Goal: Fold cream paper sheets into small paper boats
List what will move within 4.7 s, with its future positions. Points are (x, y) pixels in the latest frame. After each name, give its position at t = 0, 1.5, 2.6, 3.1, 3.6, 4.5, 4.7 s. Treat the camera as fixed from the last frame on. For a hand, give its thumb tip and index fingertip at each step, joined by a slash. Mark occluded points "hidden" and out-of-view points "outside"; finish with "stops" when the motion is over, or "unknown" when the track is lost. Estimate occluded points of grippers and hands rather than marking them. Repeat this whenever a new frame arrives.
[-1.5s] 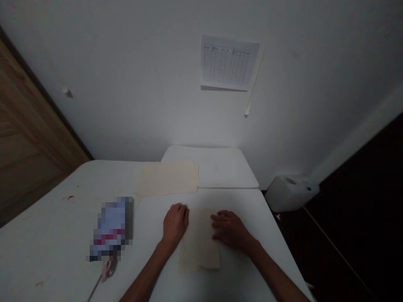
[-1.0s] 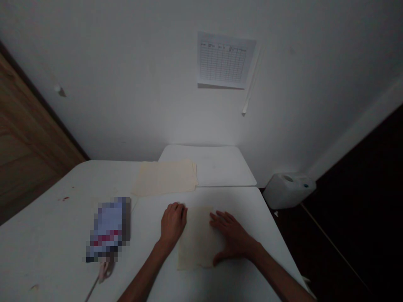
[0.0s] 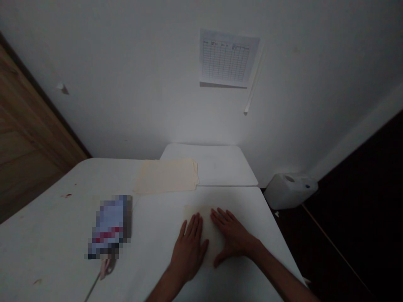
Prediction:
folded cream paper sheet: (205, 236) (204, 229) (199, 230) (200, 230) (205, 230) (206, 230) (209, 232)
left hand: (205, 240)/(204, 219) (198, 230)/(200, 212) (192, 232)/(193, 213) unknown

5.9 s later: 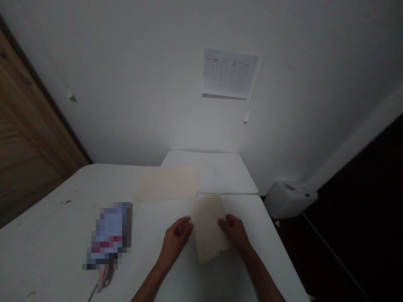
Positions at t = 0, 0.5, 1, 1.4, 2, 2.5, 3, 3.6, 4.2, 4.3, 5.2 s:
folded cream paper sheet: (210, 229) (208, 233) (208, 232) (208, 236) (206, 247) (209, 240) (209, 240) (208, 250) (210, 254) stops
left hand: (192, 225)/(190, 220) (193, 228)/(192, 231) (194, 229)/(192, 229) (192, 230)/(192, 231) (198, 229)/(200, 229) (203, 232)/(208, 233) (203, 232)/(203, 237) (203, 229)/(203, 232) stops
right hand: (220, 220)/(219, 222) (219, 226)/(220, 228) (220, 227)/(221, 228) (221, 226)/(220, 226) (219, 230)/(217, 230) (219, 227)/(217, 213) (219, 225)/(218, 213) (216, 232)/(214, 221) (213, 230)/(215, 219) stops

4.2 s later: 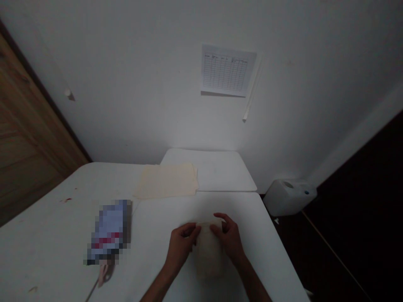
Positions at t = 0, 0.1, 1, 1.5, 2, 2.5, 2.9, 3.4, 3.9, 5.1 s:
folded cream paper sheet: (208, 250) (209, 249) (210, 249) (210, 249) (210, 250) (210, 251) (211, 251) (209, 254) (203, 259) (205, 258)
right hand: (211, 226)/(214, 216) (211, 226)/(214, 216) (211, 227)/(213, 219) (211, 227)/(213, 219) (211, 227)/(213, 219) (211, 226)/(213, 219) (211, 225)/(213, 219) (215, 222)/(217, 218) (215, 230)/(219, 231) (214, 229)/(217, 220)

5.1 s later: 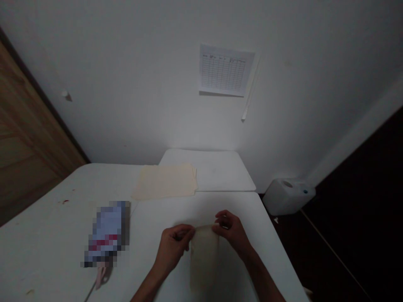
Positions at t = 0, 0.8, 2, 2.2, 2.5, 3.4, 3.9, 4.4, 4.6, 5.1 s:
folded cream paper sheet: (205, 258) (207, 259) (204, 256) (204, 257) (204, 255) (201, 251) (201, 236) (199, 237) stops
left hand: (196, 230)/(196, 234) (196, 231)/(197, 234) (194, 229)/(194, 232) (194, 229)/(194, 233) (195, 227)/(194, 232) (193, 224)/(193, 229) (190, 219)/(192, 220) (191, 217)/(192, 219) (191, 218)/(192, 218) (193, 223)/(196, 218)
right hand: (213, 229)/(216, 219) (219, 225)/(222, 219) (212, 222)/(213, 227) (212, 223)/(212, 229) (212, 222)/(212, 229) (211, 223)/(209, 226) (210, 217)/(208, 220) (208, 221)/(199, 220) (207, 223)/(198, 221) (207, 225)/(198, 220)

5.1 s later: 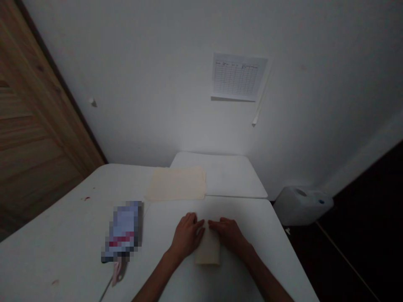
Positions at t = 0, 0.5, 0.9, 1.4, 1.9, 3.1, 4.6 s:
left hand: (203, 227)/(206, 222) (202, 228)/(203, 223) (201, 228)/(203, 222) (201, 228)/(202, 222) (201, 225)/(202, 220) (200, 226)/(202, 220) (210, 234)/(212, 221)
right hand: (217, 230)/(208, 225) (216, 231)/(209, 225) (218, 229)/(211, 225) (220, 229)/(215, 224) (219, 223)/(218, 220) (221, 244)/(218, 218) (222, 261)/(218, 219)

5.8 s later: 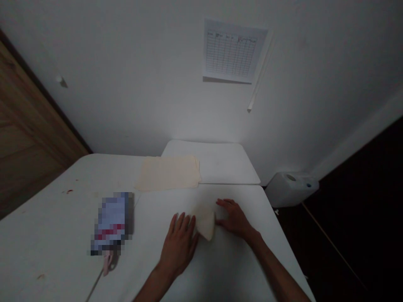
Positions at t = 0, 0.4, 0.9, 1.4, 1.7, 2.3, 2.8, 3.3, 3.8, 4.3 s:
left hand: (198, 234)/(198, 219) (195, 232)/(198, 228) (198, 229)/(203, 214) (198, 229)/(202, 213) (198, 229)/(202, 214) (201, 233)/(200, 218) (193, 241)/(195, 228) (194, 233)/(198, 233) (194, 223)/(195, 225) (188, 234)/(185, 239)
right hand: (218, 223)/(217, 203) (212, 218)/(207, 210) (208, 230)/(207, 211) (217, 224)/(217, 208) (212, 239)/(211, 219) (225, 230)/(221, 217) (224, 226)/(220, 217) (228, 224)/(226, 215) (212, 221)/(209, 216) (205, 223)/(205, 212)

